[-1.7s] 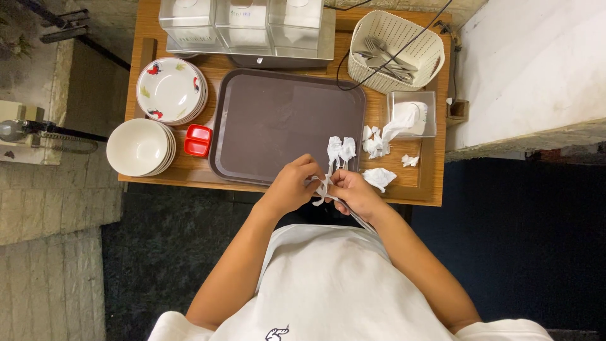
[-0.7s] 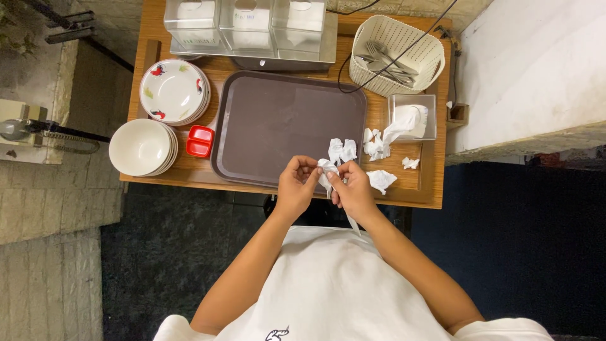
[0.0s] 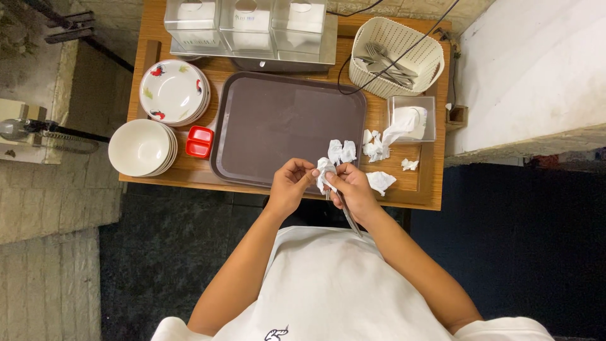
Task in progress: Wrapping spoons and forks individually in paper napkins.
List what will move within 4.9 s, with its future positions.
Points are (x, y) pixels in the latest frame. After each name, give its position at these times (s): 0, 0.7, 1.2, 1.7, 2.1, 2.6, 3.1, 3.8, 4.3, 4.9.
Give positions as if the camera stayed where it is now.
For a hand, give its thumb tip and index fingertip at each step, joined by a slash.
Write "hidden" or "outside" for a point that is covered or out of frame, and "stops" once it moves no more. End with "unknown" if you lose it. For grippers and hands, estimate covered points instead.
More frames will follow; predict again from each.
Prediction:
napkin-wrapped spoon and fork set: (334, 190) (336, 190) (335, 193) (325, 199) (323, 196) (314, 174) (317, 166) (315, 157) (324, 171) (324, 171)
left hand: (316, 171)/(314, 169) (320, 177)/(320, 164) (316, 173)/(322, 166) (316, 173)/(317, 170) (315, 171)/(317, 170) (317, 163)/(313, 162) (322, 153)/(321, 147) (310, 140)/(310, 141) (310, 146)/(321, 122) (356, 83)/(360, 78)
right hand: (329, 172)/(330, 175) (332, 171)/(333, 175) (326, 174)/(328, 176) (325, 174)/(321, 175) (321, 176)/(323, 176) (309, 196)/(317, 167) (311, 193)/(314, 166) (293, 170)/(308, 154) (325, 121)/(318, 110) (397, 88)/(399, 79)

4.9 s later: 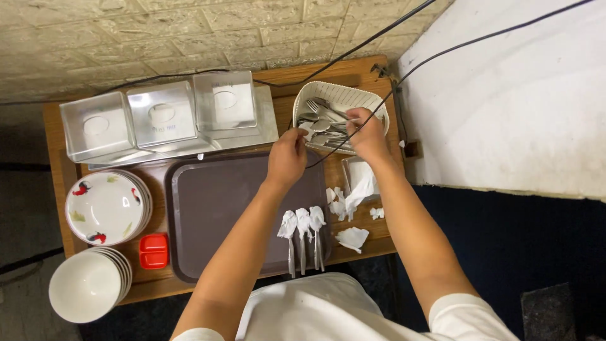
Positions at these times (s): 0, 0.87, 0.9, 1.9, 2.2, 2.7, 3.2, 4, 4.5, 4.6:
white paper napkin: (307, 130) hidden hidden (296, 185) (267, 219) (238, 245) (236, 256) (236, 251) (243, 260) (250, 259)
metal spoon: hidden hidden hidden (337, 196) (283, 228) (256, 251) (253, 255) (255, 251) (266, 256) (272, 254)
left hand: (302, 140)/(305, 133) (312, 122)/(313, 121) (312, 120)/(312, 119) (293, 194)/(297, 193) (262, 229)/(263, 231) (219, 244)/(224, 237) (228, 251)/(232, 250) (215, 240)/(226, 242) (215, 249)/(250, 243) (228, 248)/(255, 248)
right hand: (348, 122)/(347, 113) (342, 124)/(340, 114) (342, 123)/(340, 113) (319, 202)/(325, 201) (266, 224)/(270, 226) (243, 249)/(245, 253) (243, 253)/(244, 260) (245, 250)/(248, 258) (255, 254)/(256, 258) (262, 255)/(263, 257)

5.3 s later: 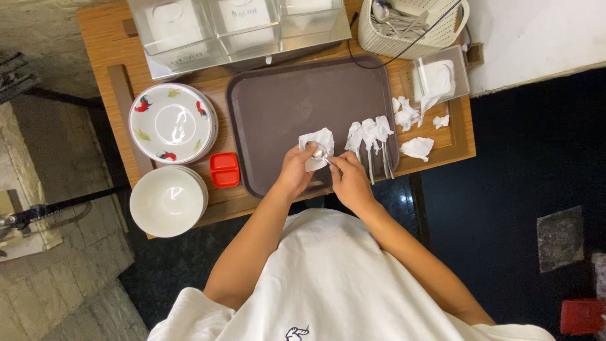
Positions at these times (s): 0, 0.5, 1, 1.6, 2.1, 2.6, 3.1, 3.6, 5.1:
white paper napkin: (316, 148) (320, 119) (326, 109) (329, 109) (324, 116) (308, 155) (293, 169) (292, 170) (281, 159)
metal spoon: (329, 161) (338, 135) (348, 120) (351, 121) (345, 133) (321, 170) (303, 180) (300, 181) (297, 172)
metal fork: hidden hidden hidden hidden (481, 47) (325, 158) (302, 180) (300, 180) (297, 172)
left hand: (314, 142)/(320, 141) (317, 118)/(320, 114) (323, 105)/(324, 102) (325, 108)/(327, 104) (320, 114)/(325, 111) (306, 151)/(310, 147) (272, 159)/(292, 160) (272, 161)/(289, 159) (263, 141)/(286, 143)
right hand: (331, 166)/(329, 159) (444, 48)/(447, 43) (386, 39)/(385, 33) (379, 31)/(379, 24) (515, 30)/(519, 31) (322, 164)/(322, 154) (300, 184)/(298, 174) (296, 187)/(295, 179) (306, 178)/(307, 178)

